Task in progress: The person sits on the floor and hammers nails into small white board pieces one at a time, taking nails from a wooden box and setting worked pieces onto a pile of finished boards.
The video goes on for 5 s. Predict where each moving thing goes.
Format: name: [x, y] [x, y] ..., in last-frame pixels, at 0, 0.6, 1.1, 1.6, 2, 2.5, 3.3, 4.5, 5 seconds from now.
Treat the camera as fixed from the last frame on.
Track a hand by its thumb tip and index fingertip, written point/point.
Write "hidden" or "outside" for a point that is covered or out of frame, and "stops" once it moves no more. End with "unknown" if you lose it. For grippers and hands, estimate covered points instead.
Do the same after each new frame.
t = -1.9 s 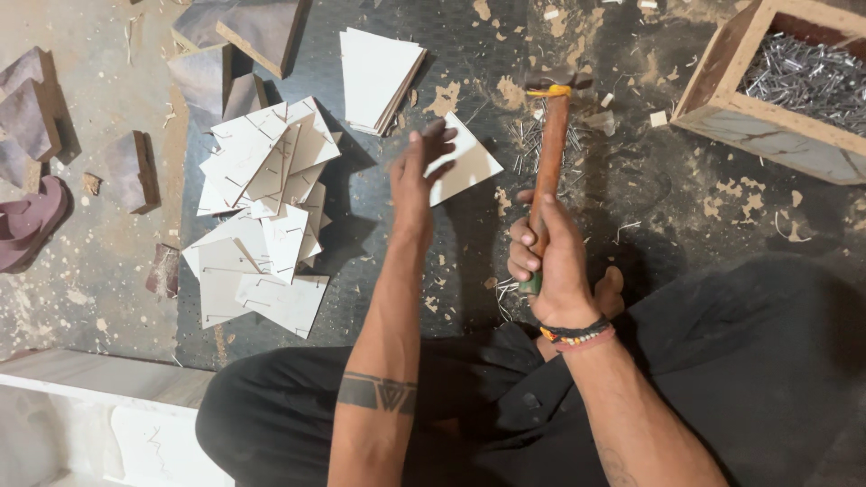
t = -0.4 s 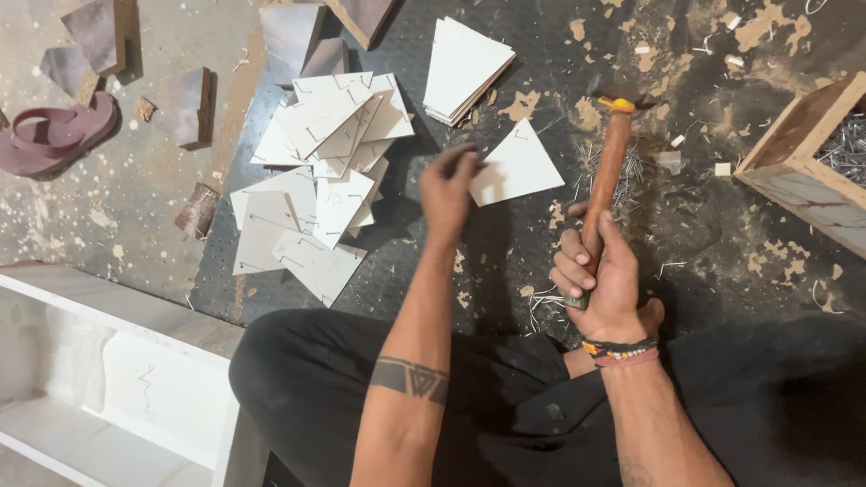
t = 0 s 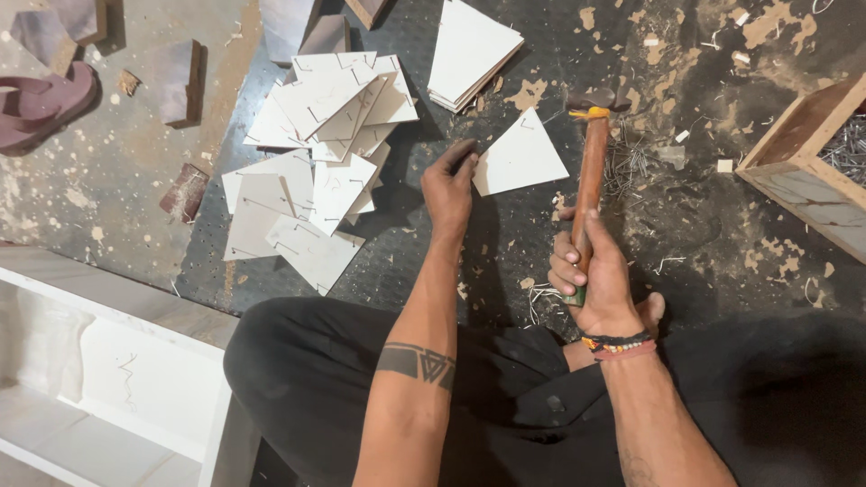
wooden-handled hammer: [590, 183] [570, 184] [535, 195] [533, 199] [549, 195] [661, 178] [632, 189] [575, 220] [569, 231]
left hand: [473, 157]/[470, 143] [478, 159]/[477, 140] [479, 162]/[468, 136] [481, 160]/[465, 134] [481, 161]/[467, 134] [556, 181]/[562, 166] [533, 174]/[527, 159] [537, 181]/[535, 170] [534, 184]/[534, 174]
right hand: [593, 213]/[563, 219] [571, 218]/[547, 223] [538, 257]/[554, 226] [534, 261]/[547, 230] [548, 241]/[551, 227] [634, 221]/[620, 210] [612, 228]/[596, 217] [567, 280]/[573, 258] [571, 294]/[585, 272]

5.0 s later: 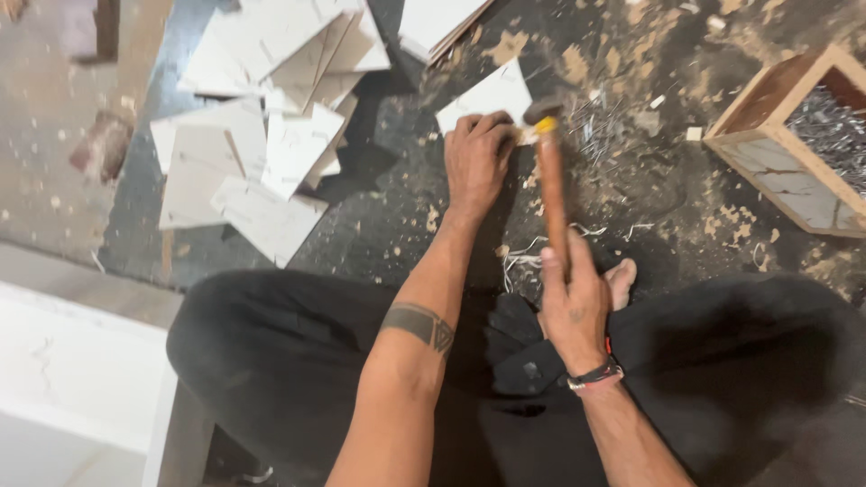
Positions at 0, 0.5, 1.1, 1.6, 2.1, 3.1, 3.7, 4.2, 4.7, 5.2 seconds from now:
wooden-handled hammer: [552, 192] [562, 202] [631, 170] [585, 176] [559, 180] [533, 208] [567, 174] [587, 168] [592, 176] [649, 173]
white trapezoid board piece: [487, 100] [487, 100] [487, 100] [487, 100] [487, 100] [487, 100] [500, 87] [319, 19] [294, 15] [291, 19]
left hand: [515, 144]/[516, 133] [514, 141]/[515, 131] [571, 144]/[571, 139] [467, 114]/[458, 98] [469, 145]/[470, 136] [469, 145]/[468, 136] [471, 130]/[471, 120] [313, 48]/[295, 29] [345, 61]/[327, 34] [552, 173]/[565, 145]
right hand: [553, 256]/[565, 235] [554, 252]/[553, 237] [601, 227]/[591, 211] [572, 231]/[554, 220] [547, 236]/[536, 225] [524, 261]/[538, 228] [550, 232]/[546, 218] [567, 227]/[557, 213] [570, 229]/[559, 213] [607, 227]/[598, 210]

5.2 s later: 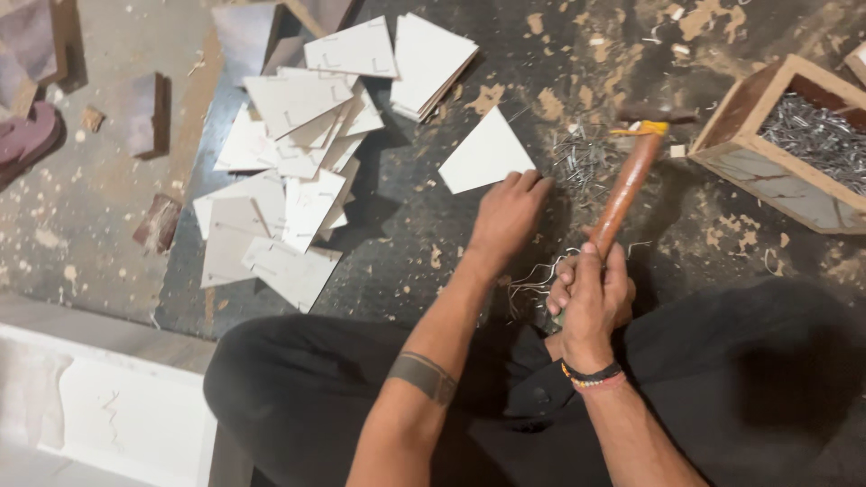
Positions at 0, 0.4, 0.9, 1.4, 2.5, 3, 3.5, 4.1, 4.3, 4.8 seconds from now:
wooden-handled hammer: [621, 193] [643, 196] [623, 197] [588, 200] [537, 221] [541, 224] [547, 217] [557, 211] [547, 216] [534, 220]
left hand: [539, 202]/[548, 176] [585, 169]/[578, 156] [536, 191]/[533, 183] [489, 163]/[492, 153] [512, 175]/[509, 164] [511, 176]/[508, 166] [508, 179]/[505, 169] [491, 189]/[486, 180] [454, 176]/[444, 156] [468, 187]/[465, 180]
right hand: [589, 248]/[580, 233] [607, 240]/[600, 225] [587, 245]/[586, 232] [567, 246]/[558, 234] [535, 274]/[554, 251] [535, 279]/[551, 256] [536, 274]/[541, 258] [545, 264]/[542, 251] [534, 266]/[529, 255] [522, 271]/[522, 257]

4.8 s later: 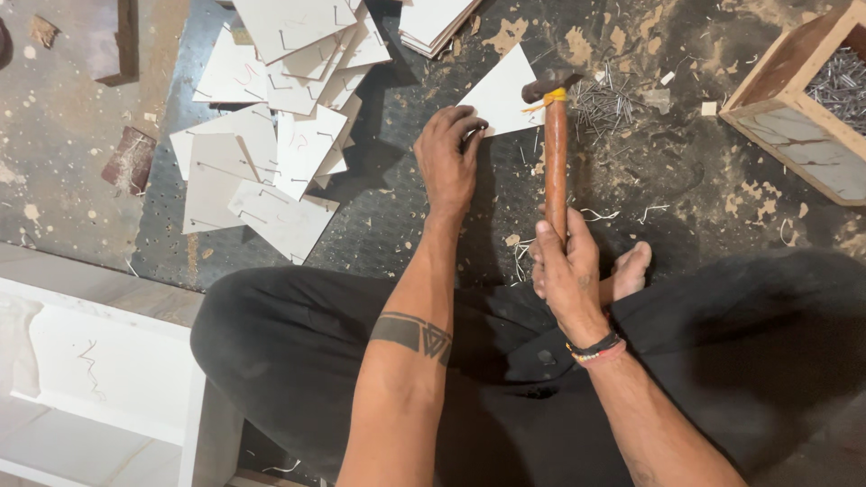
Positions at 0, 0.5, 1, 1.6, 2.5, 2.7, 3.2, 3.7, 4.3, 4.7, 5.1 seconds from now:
wooden-handled hammer: [556, 169] [530, 175] [548, 189] [574, 158] [556, 159] [549, 162] [535, 159] [518, 144] [508, 152] [576, 123] [655, 120]
left hand: [482, 132]/[479, 124] [481, 133]/[477, 126] [478, 136]/[474, 127] [494, 147]/[512, 124] [456, 91]/[453, 69] [459, 91]/[459, 83] [461, 100]/[462, 90] [463, 100]/[447, 65] [462, 105]/[446, 68] [487, 110]/[482, 80] [551, 162]/[545, 151]
right hand: [540, 224]/[538, 210] [525, 236]/[541, 206] [525, 250]/[544, 218] [552, 217]/[554, 204] [543, 215]/[538, 203] [539, 216]/[532, 205] [527, 216]/[528, 199] [513, 205]/[529, 167] [517, 204]/[525, 186] [564, 186]/[560, 170] [621, 172]/[613, 159]

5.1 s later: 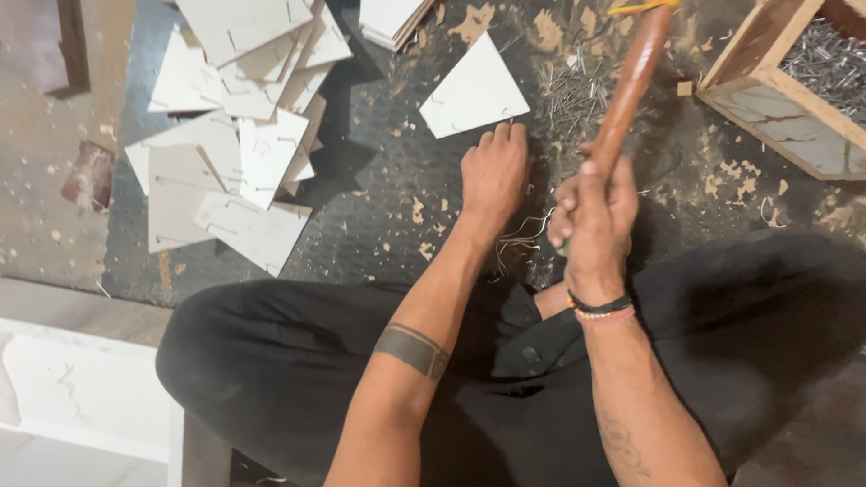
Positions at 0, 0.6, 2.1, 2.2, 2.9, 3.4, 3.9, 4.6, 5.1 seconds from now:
wooden-handled hammer: [622, 108] [625, 100] [513, 99] [519, 85] [507, 98] [546, 93] [564, 106] [560, 105] [564, 98]
white trapezoid board piece: [474, 91] [474, 91] [474, 91] [474, 91] [474, 91] [483, 94] [224, 35] [189, 63] [189, 63]
small stack of white board pieces: [391, 16] [391, 16] [391, 16] [391, 16] [391, 16] [391, 16] [391, 16] [391, 16] outside
left hand: [525, 154]/[517, 143] [512, 143]/[497, 134] [468, 47]/[466, 31] [469, 45]/[466, 31] [465, 53]/[463, 34] [460, 67]/[455, 54] [226, 68]/[191, 61] [424, 88]/[399, 50] [422, 22]/outside
right hand: [591, 164]/[583, 150] [590, 160]/[580, 145] [511, 158]/[527, 133] [515, 159]/[533, 128] [507, 165]/[525, 139] [531, 151]/[523, 138] [547, 160]/[535, 151] [538, 162]/[529, 152] [537, 148]/[532, 138]

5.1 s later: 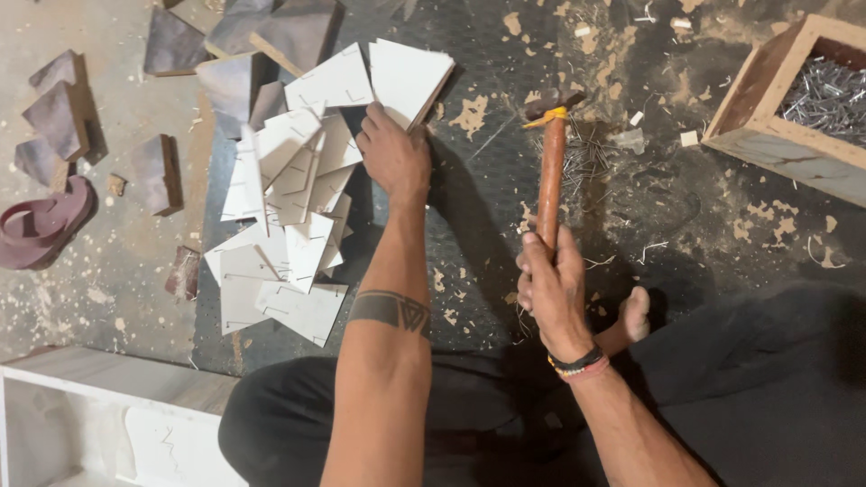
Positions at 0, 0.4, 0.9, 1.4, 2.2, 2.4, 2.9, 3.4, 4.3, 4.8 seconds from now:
wooden-handled hammer: [549, 187] [556, 186] [563, 205] [626, 192] [674, 194] [666, 199] [609, 212] [552, 213] [546, 200] [518, 206]
small stack of white board pieces: [407, 81] [467, 162] [478, 201] [486, 201] stops
white trapezoid board piece: hidden [440, 111] [443, 128] stops
left hand: [422, 128]/[375, 107] [452, 204]/[430, 167] [458, 242]/[444, 202] [468, 236]/[449, 194] [576, 185]/[567, 182] [532, 227]/[524, 220] [480, 239]/[484, 228] [480, 173]/[477, 163] [490, 159]/[478, 132] [490, 157]/[459, 125]
right hand: [528, 237]/[527, 224] [533, 239]/[531, 229] [540, 255]/[540, 240] [585, 248]/[582, 229] [620, 241]/[625, 219] [614, 247]/[621, 226] [573, 267]/[575, 245] [532, 265]/[532, 244] [535, 268]/[539, 247] [527, 269]/[540, 239]

